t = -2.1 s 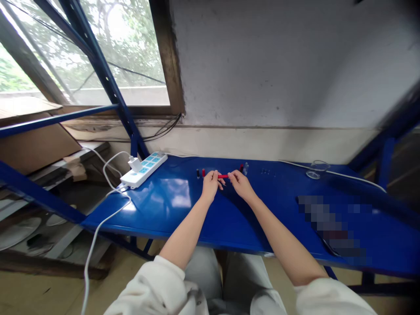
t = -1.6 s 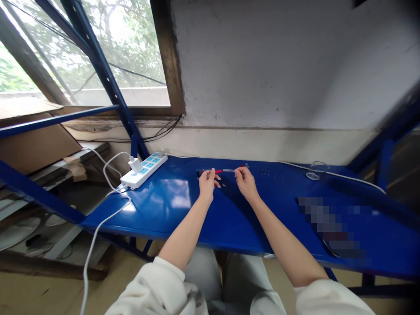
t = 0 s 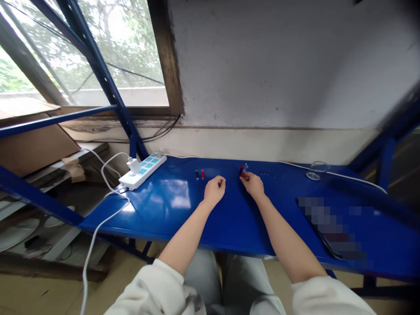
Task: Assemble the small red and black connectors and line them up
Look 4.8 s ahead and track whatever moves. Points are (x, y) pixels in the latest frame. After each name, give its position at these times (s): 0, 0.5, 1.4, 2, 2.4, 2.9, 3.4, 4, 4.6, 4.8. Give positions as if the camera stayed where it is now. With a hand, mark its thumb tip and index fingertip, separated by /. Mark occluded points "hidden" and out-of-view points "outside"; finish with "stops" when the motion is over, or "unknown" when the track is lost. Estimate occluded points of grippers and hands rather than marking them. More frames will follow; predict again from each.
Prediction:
red connector: (203, 174) (203, 174) (213, 179) (219, 183) (229, 178) (227, 177) (227, 174) (220, 177) (241, 179) (241, 178)
clear plastic connector sleeve: (203, 179) (203, 179) hidden hidden hidden hidden (233, 177) (245, 181) stops
left hand: (224, 182)/(227, 183) (224, 183)/(227, 181) (213, 178)/(213, 178) (219, 184)/(215, 179) (227, 179)/(228, 178) (221, 174)/(223, 184) (227, 175)/(229, 173) (224, 177)/(223, 177) (242, 181)/(241, 181) (241, 181)/(240, 181)
right hand: (242, 178)/(244, 180) (243, 178)/(246, 181) (233, 180)/(238, 187) (232, 180)/(236, 186) (234, 171)/(234, 183) (234, 173)/(233, 184) (235, 175)/(234, 179) (244, 183)/(246, 183) stops

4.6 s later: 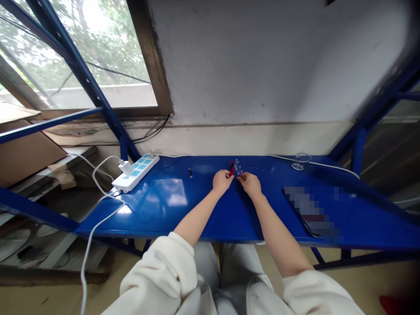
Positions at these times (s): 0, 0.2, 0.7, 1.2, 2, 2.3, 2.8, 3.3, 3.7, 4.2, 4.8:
black connector: (190, 172) (190, 172) (190, 172) (190, 172) (203, 172) (217, 175) stops
clear plastic connector sleeve: (191, 177) (191, 177) (191, 177) (198, 175) (209, 172) hidden hidden hidden hidden hidden hidden
left hand: (233, 176)/(232, 176) (232, 176)/(231, 176) (233, 177)/(230, 175) (193, 170)/(188, 162) (202, 170)/(202, 170) (215, 174)/(215, 173) (217, 175)/(217, 176) (213, 173)/(214, 183) (214, 172)/(213, 183) (216, 175)/(217, 174) (213, 171)/(214, 182)
right hand: (239, 178)/(240, 178) (239, 178)/(240, 179) (238, 178)/(241, 178) (231, 176)/(237, 186) (224, 178)/(227, 184) (225, 175)/(223, 181) stops

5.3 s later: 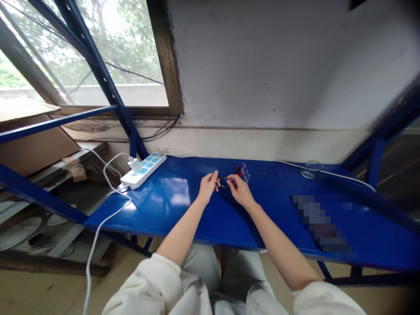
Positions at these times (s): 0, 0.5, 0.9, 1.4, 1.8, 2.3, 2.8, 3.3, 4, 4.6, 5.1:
black connector: (221, 179) (215, 172) (234, 180) (238, 181) (238, 181) (215, 173) (212, 174) (221, 174) (221, 179) (217, 176) (205, 167)
clear plastic connector sleeve: (226, 179) (224, 179) (245, 182) (248, 183) (248, 183) (237, 164) (224, 178) (225, 182) hidden hidden hidden
left hand: (218, 172)/(219, 180) (219, 174)/(218, 174) (237, 183)/(235, 183) (241, 186)/(237, 186) (239, 185)/(241, 179) (219, 174)/(218, 173) (214, 174)/(213, 174) (220, 180)/(222, 170) (221, 179)/(223, 178) (221, 178)/(220, 177) (208, 171)/(205, 173)
right hand: (229, 182)/(227, 179) (229, 185)/(228, 184) (245, 187)/(246, 186) (248, 187)/(249, 187) (248, 187)/(249, 188) (237, 171)/(238, 172) (225, 182)/(227, 183) (226, 183)/(227, 183) (224, 182)/(225, 182) (222, 182)/(223, 183) (222, 183)/(220, 179)

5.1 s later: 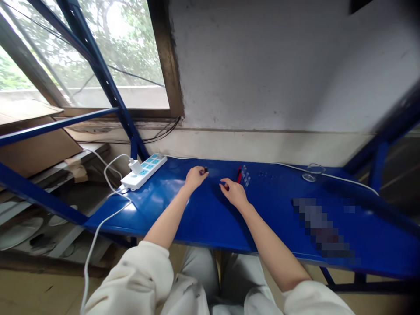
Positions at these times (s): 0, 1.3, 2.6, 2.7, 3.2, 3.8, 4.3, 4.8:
red connector: (239, 179) (239, 179) (227, 179) (228, 179) (228, 180) (231, 182) (230, 181) (207, 173)
clear plastic connector sleeve: (247, 179) (247, 179) (241, 182) (236, 181) (234, 183) hidden hidden (207, 177)
left hand: (208, 174)/(205, 175) (234, 185)/(238, 174) (223, 180)/(223, 180) (224, 181)/(223, 181) (224, 181)/(224, 180) (230, 185)/(233, 180) (229, 181)/(229, 180) (207, 171)/(207, 170)
right hand: (222, 185)/(221, 182) (256, 185)/(256, 182) (241, 187)/(242, 188) (237, 187)/(238, 188) (235, 188)/(236, 189) (234, 186)/(235, 186) (232, 184)/(231, 183) (231, 185)/(229, 184)

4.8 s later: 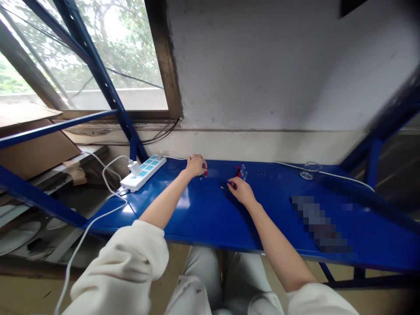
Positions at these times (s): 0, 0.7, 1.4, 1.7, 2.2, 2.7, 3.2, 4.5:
red connector: (239, 174) (239, 174) (239, 174) (239, 174) (239, 174) (238, 174) (227, 178) (232, 179)
clear plastic connector sleeve: hidden hidden hidden hidden hidden hidden (244, 177) (234, 182)
left hand: (206, 170)/(206, 169) (204, 171)/(204, 171) (204, 172)/(204, 171) (205, 174)/(205, 168) (236, 185)/(238, 170) (237, 178)/(237, 178) (224, 180)/(224, 178) (229, 184)/(232, 177)
right hand: (230, 184)/(228, 183) (230, 184)/(228, 182) (230, 183)/(228, 182) (237, 179)/(235, 181) (246, 183)/(247, 182) (245, 182)/(247, 180) (245, 180)/(245, 181) (234, 183)/(236, 185)

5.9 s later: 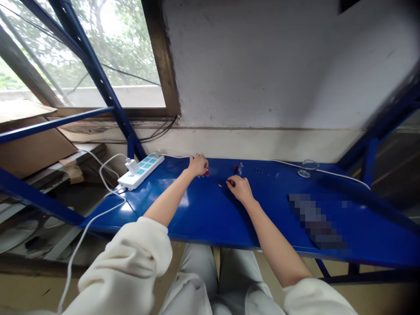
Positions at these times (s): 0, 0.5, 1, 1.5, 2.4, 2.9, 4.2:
black connector: (236, 171) (236, 171) (236, 171) (232, 170) (224, 170) (220, 174) (226, 179)
clear plastic connector sleeve: (240, 171) (240, 171) (240, 171) (240, 171) (239, 173) (231, 175) (229, 179)
left hand: (206, 170)/(207, 169) (206, 170)/(206, 169) (213, 166)/(213, 162) (233, 177)/(237, 165) (226, 171)/(227, 168) (222, 176)/(222, 173) (226, 181)/(227, 178)
right hand: (229, 181)/(228, 182) (229, 182)/(228, 182) (232, 180)/(231, 182) (241, 177)/(243, 175) (237, 175)/(237, 176) (232, 180)/(231, 180) (232, 181)/(233, 184)

